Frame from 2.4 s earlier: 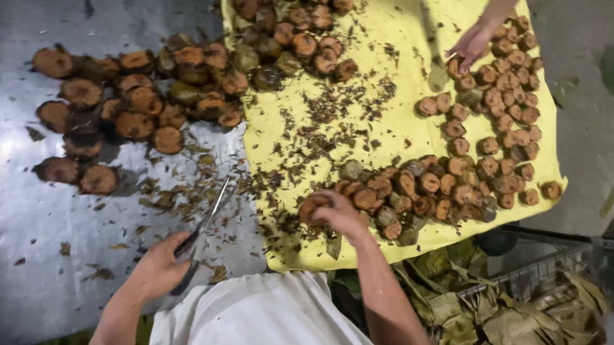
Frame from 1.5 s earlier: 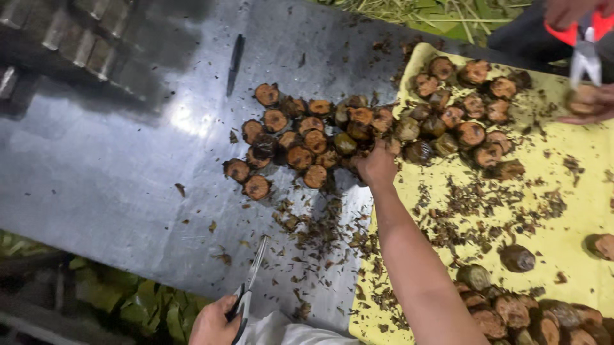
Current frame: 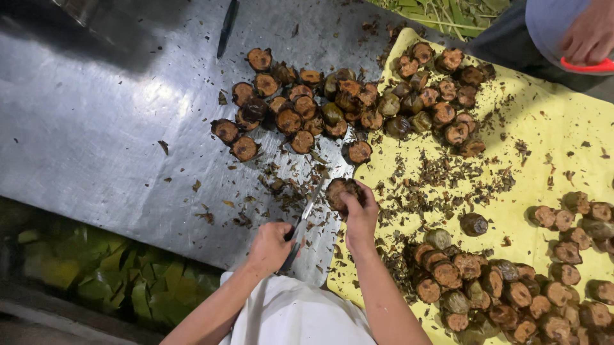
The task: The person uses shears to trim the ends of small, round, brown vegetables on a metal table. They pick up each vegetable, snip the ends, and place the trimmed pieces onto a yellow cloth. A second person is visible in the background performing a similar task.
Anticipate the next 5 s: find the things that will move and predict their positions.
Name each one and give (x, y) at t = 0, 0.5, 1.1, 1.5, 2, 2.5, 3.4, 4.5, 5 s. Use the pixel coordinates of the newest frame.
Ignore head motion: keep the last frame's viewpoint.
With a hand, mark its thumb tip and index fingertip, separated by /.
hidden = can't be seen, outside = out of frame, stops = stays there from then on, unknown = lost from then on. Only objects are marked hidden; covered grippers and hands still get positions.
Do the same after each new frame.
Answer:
black-handled metal shears: (301, 222) (302, 215) (305, 221) (299, 217) (302, 218) (301, 226) (295, 204) (317, 198) (322, 202)
round green-brown vegetable: (342, 194) (342, 206) (343, 203) (348, 194) (336, 212) (340, 222) (344, 212) (342, 225) (337, 234)
left hand: (298, 241)/(292, 243) (283, 241)/(278, 228) (285, 246)/(287, 234) (281, 245)/(276, 229) (282, 241)/(279, 235) (279, 244)/(278, 238) (302, 226)/(300, 217) (327, 228)/(324, 213) (331, 232)/(317, 219)
right hand: (343, 195)/(351, 182) (335, 218)/(337, 202) (348, 212)/(345, 197) (352, 207)/(346, 193) (344, 222)/(340, 198) (349, 230)/(342, 208) (356, 208)/(337, 200) (365, 201)/(337, 210) (349, 205)/(332, 214)

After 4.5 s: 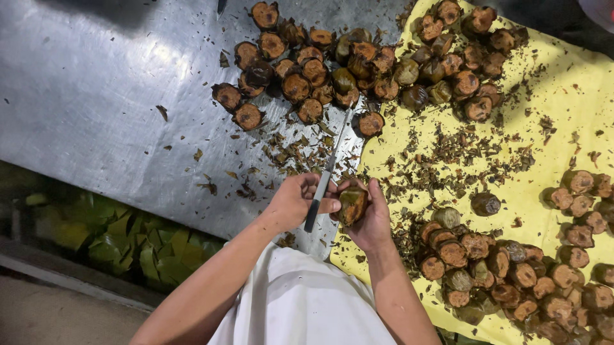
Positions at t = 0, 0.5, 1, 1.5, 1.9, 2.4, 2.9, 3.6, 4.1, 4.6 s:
black-handled metal shears: (325, 175) (331, 180) (324, 178) (329, 178) (310, 175) (278, 149) (246, 193) (303, 180) (304, 199) (295, 196)
round green-brown vegetable: (351, 205) (346, 215) (348, 216) (347, 216) (351, 205) (380, 220) (423, 221) (482, 221) stops
round brown vegetable: (369, 124) (369, 124) (369, 124) (369, 124) (369, 124) (369, 124) (369, 124) (338, 174) (334, 190) (354, 181)
dark green leafy peel: hidden hidden hidden hidden (335, 202) (286, 178) stops
left hand: (335, 208)/(332, 191) (339, 212)/(325, 197) (330, 205)/(330, 195) (334, 210)/(332, 199) (322, 200)/(320, 186) (276, 175)/(267, 165) (245, 217)/(235, 208) (294, 210)/(280, 188) (288, 220)/(284, 213) (289, 226)/(277, 204)
right hand: (376, 180)/(346, 189) (359, 183)/(340, 192) (361, 184)/(344, 191) (364, 181)/(344, 189) (354, 204)/(349, 181) (375, 210)/(374, 197) (442, 184)/(463, 177) (331, 176)/(338, 164) (329, 191)/(337, 175) (357, 178)/(364, 182)

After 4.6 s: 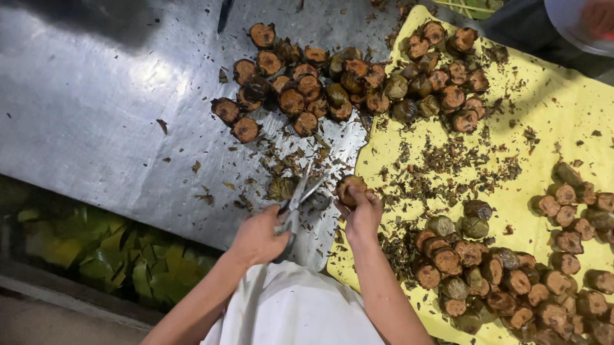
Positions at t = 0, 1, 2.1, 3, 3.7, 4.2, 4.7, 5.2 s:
black-handled metal shears: (294, 204) (270, 226) (301, 199) (311, 203) (300, 206) (235, 249) (268, 197) (293, 196)
round brown vegetable: (350, 190) (475, 234) hidden hidden hidden hidden hidden hidden
round brown vegetable: (306, 124) (306, 124) (327, 168) (351, 195) (469, 216) (456, 196) stops
round brown vegetable: (292, 102) (292, 102) (292, 102) (292, 102) (292, 102) (295, 93) (318, 159) (320, 190)
left hand: (288, 234)/(277, 212) (258, 244)/(256, 242) (298, 225)/(283, 210) (293, 226)/(294, 199) (281, 229)/(282, 221) (232, 276)/(224, 259) (263, 227)/(254, 205) (276, 221)/(271, 213)
right hand: (354, 188)/(360, 192) (473, 235)/(491, 233) (333, 177)/(345, 176) (339, 209)/(345, 189) (444, 225)/(453, 219) (307, 118)/(302, 94) (327, 157)/(330, 154) (313, 194)/(327, 175)

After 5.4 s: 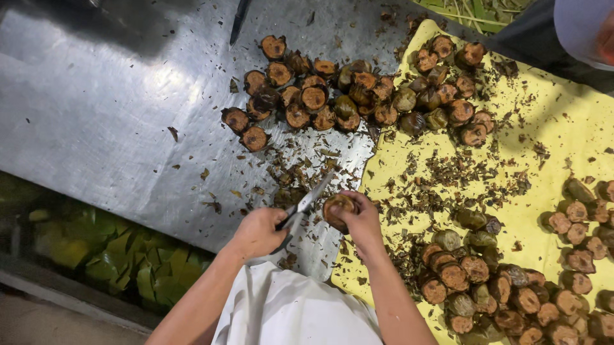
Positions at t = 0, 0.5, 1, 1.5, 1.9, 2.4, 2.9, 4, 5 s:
black-handled metal shears: (302, 206) (313, 218) (315, 214) (323, 223) (322, 216) (317, 213) (311, 208) (236, 225) (319, 215)
round brown vegetable: (339, 211) (363, 202) (363, 204) (366, 200) (364, 201) (366, 213) (389, 236) (472, 231) (472, 231)
round brown vegetable: (254, 138) (254, 138) (254, 138) (254, 138) (254, 138) (254, 138) (254, 138) (284, 165) (353, 190)
left hand: (284, 233)/(283, 226) (305, 248)/(294, 222) (299, 240)/(300, 230) (307, 246)/(305, 241) (304, 241)/(305, 224) (301, 236)/(301, 209) (295, 236)/(298, 223) (237, 255)/(224, 237) (308, 239)/(305, 236)
right hand: (333, 209)/(341, 194) (361, 200)/(374, 194) (363, 202)/(371, 198) (362, 201)/(376, 198) (360, 207)/(363, 197) (363, 219)/(360, 206) (388, 238)/(383, 225) (288, 176)/(290, 165) (349, 193)/(366, 182)

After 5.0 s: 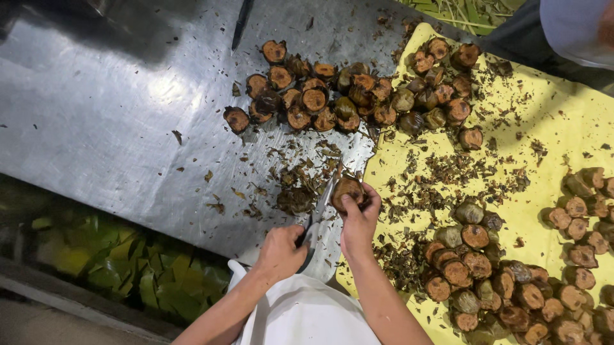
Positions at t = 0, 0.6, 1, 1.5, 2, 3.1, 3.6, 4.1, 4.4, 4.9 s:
black-handled metal shears: (316, 218) (315, 220) (308, 220) (320, 224) (311, 217) (247, 221) (294, 211) (294, 209) (290, 208) (293, 218)
round brown vegetable: (347, 194) (355, 210) (357, 214) (354, 225) (388, 235) hidden hidden hidden hidden hidden
round brown vegetable: (314, 101) (314, 101) (314, 101) (314, 101) (314, 101) (313, 163) (319, 193) (324, 196) (335, 196) (335, 206)
left hand: (305, 243)/(302, 240) (296, 245)/(293, 236) (287, 245)/(289, 224) (297, 247)/(300, 230) (293, 240)/(292, 232) (247, 253)/(234, 229) (282, 239)/(274, 229) (282, 238)/(275, 225) (274, 237)/(275, 228) (274, 239)/(277, 233)
right hand: (345, 196)/(363, 185) (351, 210)/(357, 193) (349, 218)/(351, 204) (351, 234)/(351, 215) (377, 252)/(376, 232) (321, 158)/(321, 158) (316, 201)/(319, 188) (319, 205)/(327, 185) (330, 207)/(342, 190) (337, 219)/(340, 188)

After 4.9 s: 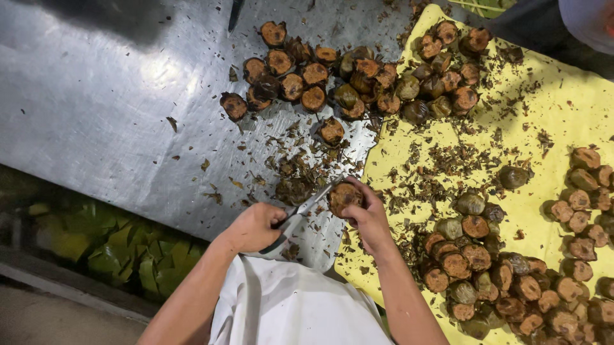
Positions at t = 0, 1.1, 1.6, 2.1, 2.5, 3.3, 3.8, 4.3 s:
black-handled metal shears: (300, 210) (320, 213) (285, 223) (242, 232) (292, 212) (291, 202) (309, 210) (314, 214)
round brown vegetable: (345, 199) (357, 215) (433, 193) stops
round brown vegetable: (331, 131) (331, 131) (331, 131) (326, 149) (332, 191) (351, 203) (344, 211) (347, 216)
left hand: (280, 231)/(284, 225) (298, 231)/(302, 218) (277, 246)/(271, 229) (241, 261)/(235, 254) (288, 242)/(275, 212) (283, 232)/(278, 215) (289, 238)/(292, 202) (289, 233)/(288, 226)
right hand: (344, 212)/(347, 181) (350, 220)/(348, 204) (417, 199)/(433, 187) (338, 165)/(330, 147) (337, 189)/(334, 182) (347, 209)/(361, 185) (344, 224)/(355, 198) (346, 231)/(346, 206)

